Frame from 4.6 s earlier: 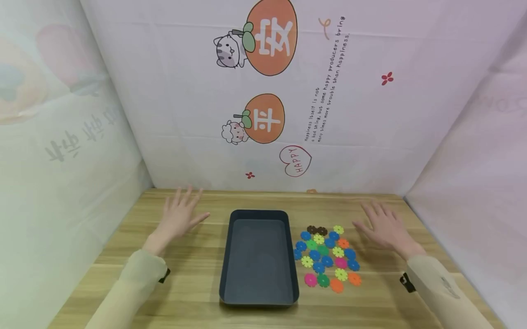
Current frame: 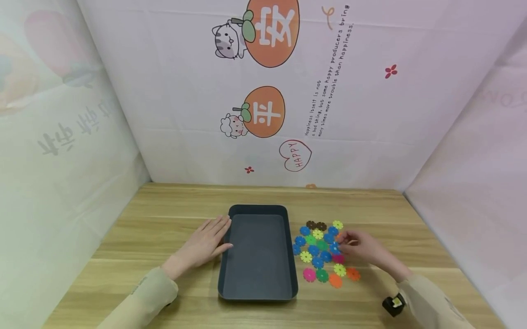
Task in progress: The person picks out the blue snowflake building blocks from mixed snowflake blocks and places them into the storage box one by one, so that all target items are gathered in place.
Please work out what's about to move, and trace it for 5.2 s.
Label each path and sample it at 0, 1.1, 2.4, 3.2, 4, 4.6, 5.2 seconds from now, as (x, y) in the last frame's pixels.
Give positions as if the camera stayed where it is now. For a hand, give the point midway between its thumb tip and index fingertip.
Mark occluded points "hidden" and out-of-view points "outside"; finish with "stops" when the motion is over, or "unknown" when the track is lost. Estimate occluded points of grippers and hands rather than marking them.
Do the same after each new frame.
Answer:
blue snowflake block: (335, 248) (269, 254) (241, 277) stops
right hand: (343, 247) (279, 251) (250, 274) (252, 272) (290, 246) (330, 240) (354, 241)

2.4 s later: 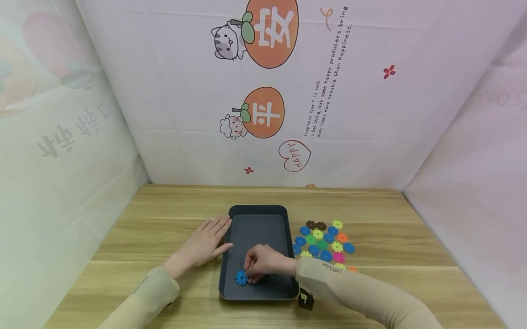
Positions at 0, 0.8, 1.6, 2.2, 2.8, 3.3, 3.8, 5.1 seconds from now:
blue snowflake block: (349, 248) (349, 248) (349, 248) (349, 248) (349, 248) (348, 248) (347, 247) (338, 240)
right hand: (250, 274) (253, 272) (291, 246) (330, 240) (353, 240) (357, 248) (355, 249) (347, 239)

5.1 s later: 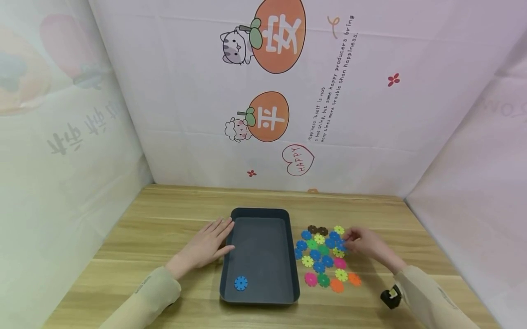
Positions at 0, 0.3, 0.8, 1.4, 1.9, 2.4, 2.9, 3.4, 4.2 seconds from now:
blue snowflake block: (340, 245) (325, 240) (300, 237) (266, 247) (251, 258) (243, 265) (241, 268) stops
right hand: (349, 244) (333, 239) (307, 236) (275, 244) (260, 255) (253, 261) (250, 265) (250, 266) (260, 257)

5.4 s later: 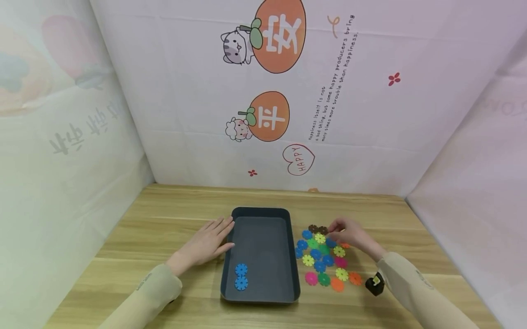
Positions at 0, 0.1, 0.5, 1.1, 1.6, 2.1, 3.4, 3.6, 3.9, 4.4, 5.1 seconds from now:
blue snowflake block: (335, 235) (335, 235) (335, 235) (334, 234) (332, 234) (333, 233) (300, 225) (287, 230) (269, 239) (250, 251) (243, 257)
right hand: (334, 235) (337, 234) (344, 235) (341, 236) (340, 235) (342, 235) (309, 224) (297, 228) (280, 236) (259, 247) (250, 252)

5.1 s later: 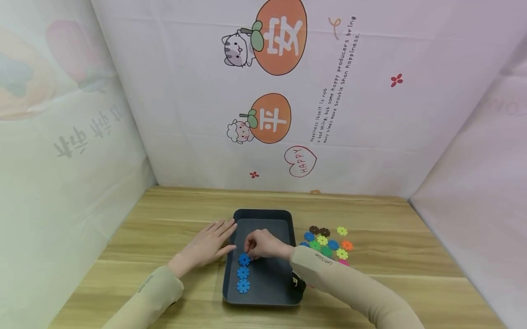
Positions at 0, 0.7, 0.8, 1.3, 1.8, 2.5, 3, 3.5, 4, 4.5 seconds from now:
right hand: (252, 255) (252, 255) (252, 255) (258, 248) (288, 237) (332, 241) (341, 245) (340, 247) (341, 246) (341, 242)

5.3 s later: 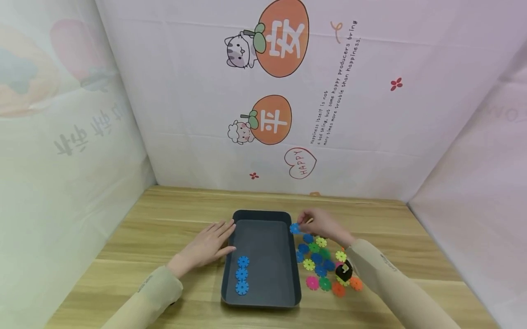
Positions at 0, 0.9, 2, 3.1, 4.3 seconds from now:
blue snowflake block: (295, 228) (254, 243) (243, 249) stops
right hand: (304, 227) (262, 240) (252, 245) (271, 234) (334, 259)

